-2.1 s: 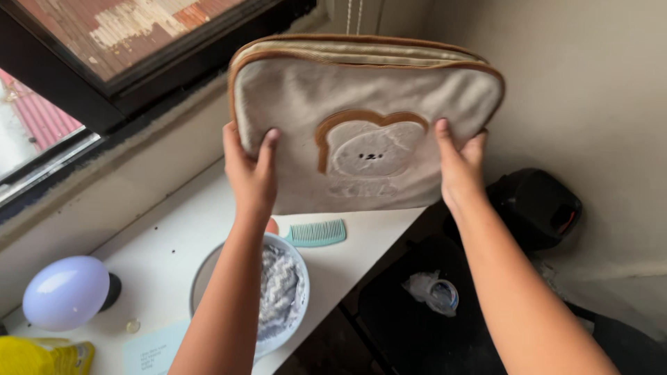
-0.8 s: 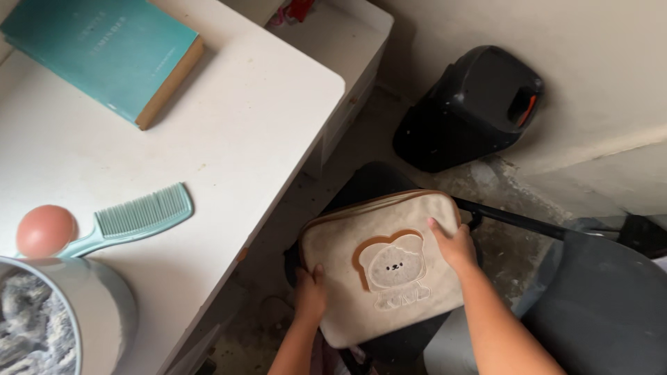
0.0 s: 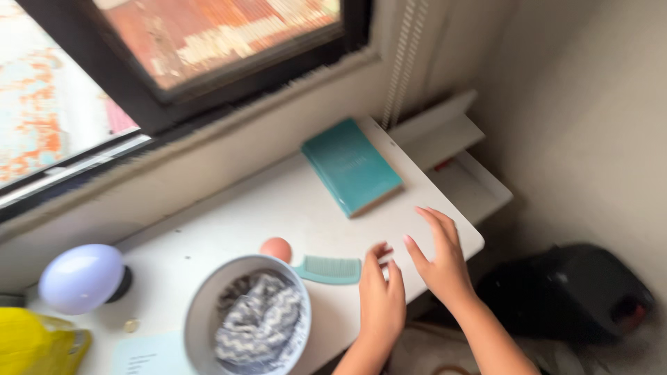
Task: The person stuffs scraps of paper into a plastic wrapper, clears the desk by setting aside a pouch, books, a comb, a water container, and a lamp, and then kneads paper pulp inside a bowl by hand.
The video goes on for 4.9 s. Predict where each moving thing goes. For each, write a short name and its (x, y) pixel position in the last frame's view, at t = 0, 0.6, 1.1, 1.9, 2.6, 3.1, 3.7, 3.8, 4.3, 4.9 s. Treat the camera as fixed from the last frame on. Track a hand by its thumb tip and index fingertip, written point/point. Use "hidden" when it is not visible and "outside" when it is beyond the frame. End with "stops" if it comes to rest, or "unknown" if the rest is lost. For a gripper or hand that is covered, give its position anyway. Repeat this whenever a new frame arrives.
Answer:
teal Gentle Reminder book: (351, 165) (350, 163) (375, 194) (514, 233) (521, 206) outside outside outside (558, 349) outside
teal Anxiety Toolkit book: (375, 202) (358, 204) (344, 206) (409, 231) (405, 168) (375, 177) (392, 200) (416, 206) (481, 364) outside
left hand: (393, 263)/(385, 244) (357, 209)/(336, 200) (375, 229)/(355, 234) (412, 228)/(411, 228) (411, 197)/(400, 192) (354, 184)/(381, 185) (383, 197)/(384, 194) (390, 204)/(393, 201) (480, 353)/(459, 316) (455, 339)/(431, 309)
right hand: (406, 241)/(418, 210) (383, 178)/(398, 169) (410, 201)/(413, 198) (523, 247)/(526, 249) (475, 241)/(487, 239) (548, 228)/(564, 231) (491, 255)/(492, 225) (506, 265)/(496, 228) (497, 365)/(506, 361) (483, 345)/(527, 324)

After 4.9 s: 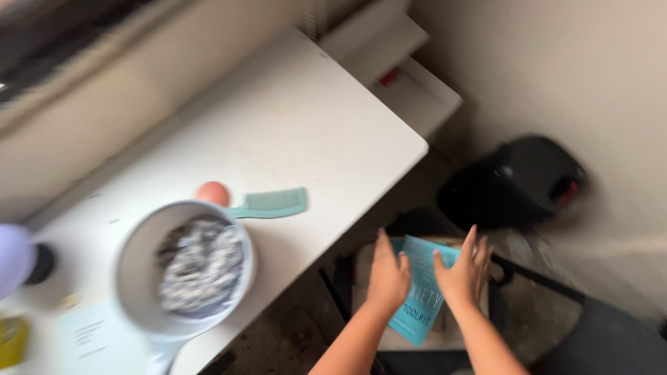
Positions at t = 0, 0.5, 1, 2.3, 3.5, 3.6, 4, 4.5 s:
mint green comb: (267, 205) (276, 211) (300, 196) (433, 256) (427, 278) stops
round pink object: (212, 195) (212, 195) (212, 195) (212, 195) (432, 241) (447, 277) (427, 274) (427, 274)
left hand: (402, 255)/(379, 232) (269, 240)/(231, 209) (275, 242)/(254, 209) (414, 263)/(408, 237) (373, 212)/(371, 193) (402, 223)/(402, 207) (414, 245)/(405, 223) (199, 283)/(154, 245)
right hand: (430, 254)/(469, 229) (284, 234)/(273, 200) (321, 225)/(329, 207) (426, 264)/(441, 249) (441, 240)/(441, 234) (457, 272)/(457, 265) (451, 270)/(460, 260) (266, 235)/(261, 196)

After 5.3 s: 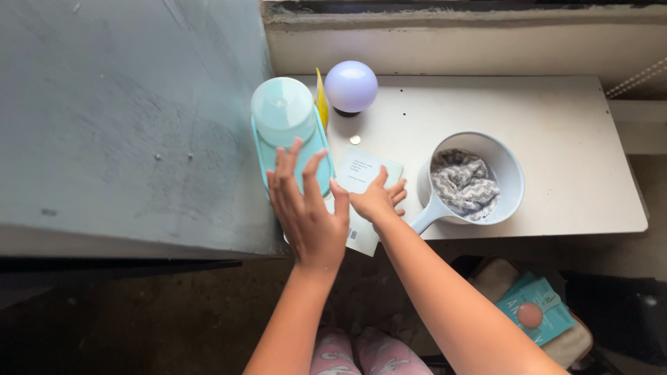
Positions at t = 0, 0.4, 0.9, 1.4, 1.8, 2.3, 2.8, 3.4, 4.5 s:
pale blue-white book: (363, 198) (367, 201) (439, 137) (570, 299) (547, 324) (525, 328) stops
clear container with teal lid: (290, 146) (290, 146) (290, 146) (290, 146) (290, 146) (290, 146) (290, 146) (298, 148) (514, 110)
left hand: (332, 182)/(320, 152) (347, 188)/(343, 150) (414, 163)/(406, 127) (578, 273)/(564, 252) (561, 304)/(543, 284) (591, 265)/(571, 243) (476, 141)/(433, 83) (332, 198)/(297, 164) (444, 193)/outside
right hand: (336, 190)/(389, 168) (353, 192)/(398, 175) (469, 129)/(479, 105) (647, 300)/(619, 289) (569, 321)/(590, 331) (569, 270)/(603, 256) (465, 122)/(496, 59) (296, 156)/(298, 88) (560, 130)/outside

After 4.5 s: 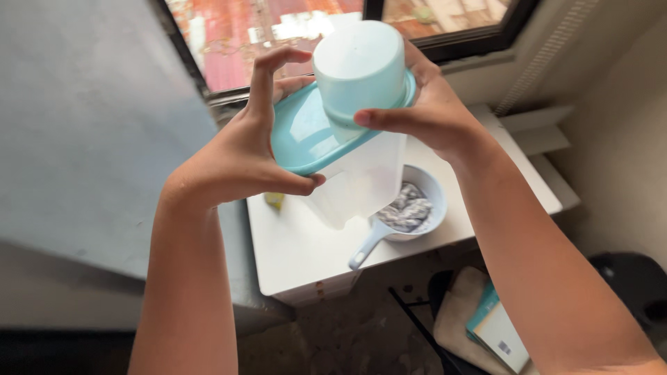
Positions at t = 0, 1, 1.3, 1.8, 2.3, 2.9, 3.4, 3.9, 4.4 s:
clear container with teal lid: (344, 125) (656, 228) outside outside (620, 143) (543, 167) (553, 153) stops
lavender globe lamp: (291, 146) (291, 146) (291, 146) (291, 146) (291, 146) (291, 146) (291, 146) (291, 146) (306, 151)
left hand: (315, 187)/(293, 51) (610, 264)/(659, 184) (627, 268)/outside (643, 217)/outside (587, 172)/(605, 130) (528, 188)/(532, 163) (547, 163)/(544, 140) (427, 108)/(408, 82) (293, 163)/(252, 144)
right hand: (362, 129)/(363, 40) (656, 231)/outside outside outside (619, 147)/(660, 125) (545, 177)/(572, 160) (551, 163)/(575, 137) (456, 126)/(464, 80) (313, 163)/(302, 130)

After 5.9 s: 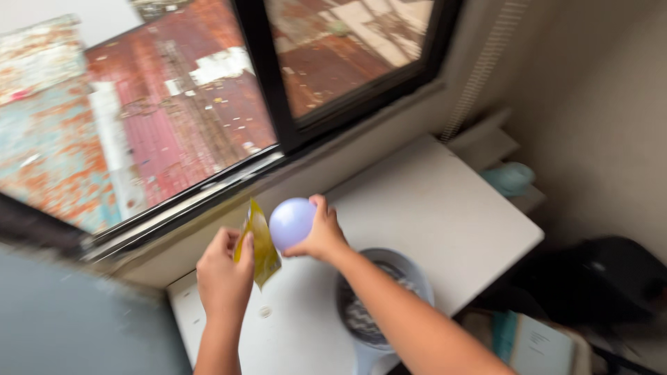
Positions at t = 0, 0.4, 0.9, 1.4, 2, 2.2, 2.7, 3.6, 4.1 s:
yellow plastic packet: (258, 245) (451, 157) (520, 145) (470, 143) (474, 138) (470, 146) stops
lavender globe lamp: (295, 224) (481, 150) (560, 149) (498, 138) (487, 145) stops
gray and white zigzag cloth: (370, 312) (370, 312) (370, 312) (370, 312) (370, 312) (370, 312) (370, 312) (377, 299) (381, 282)
left hand: (250, 236)/(242, 241) (443, 152)/(432, 144) (513, 148)/(510, 140) (466, 159)/(463, 142) (481, 151)/(469, 132) (482, 144)/(469, 126) (372, 177)/(353, 152) (349, 305)/(345, 285) (380, 305)/(365, 275)
right hand: (288, 254)/(316, 198) (457, 174)/(509, 136) (541, 162)/(584, 140) (490, 155)/(514, 128) (478, 157)/(501, 128) (489, 155)/(505, 129) (413, 180)/(408, 148) (392, 298)/(365, 271) (391, 280)/(385, 265)

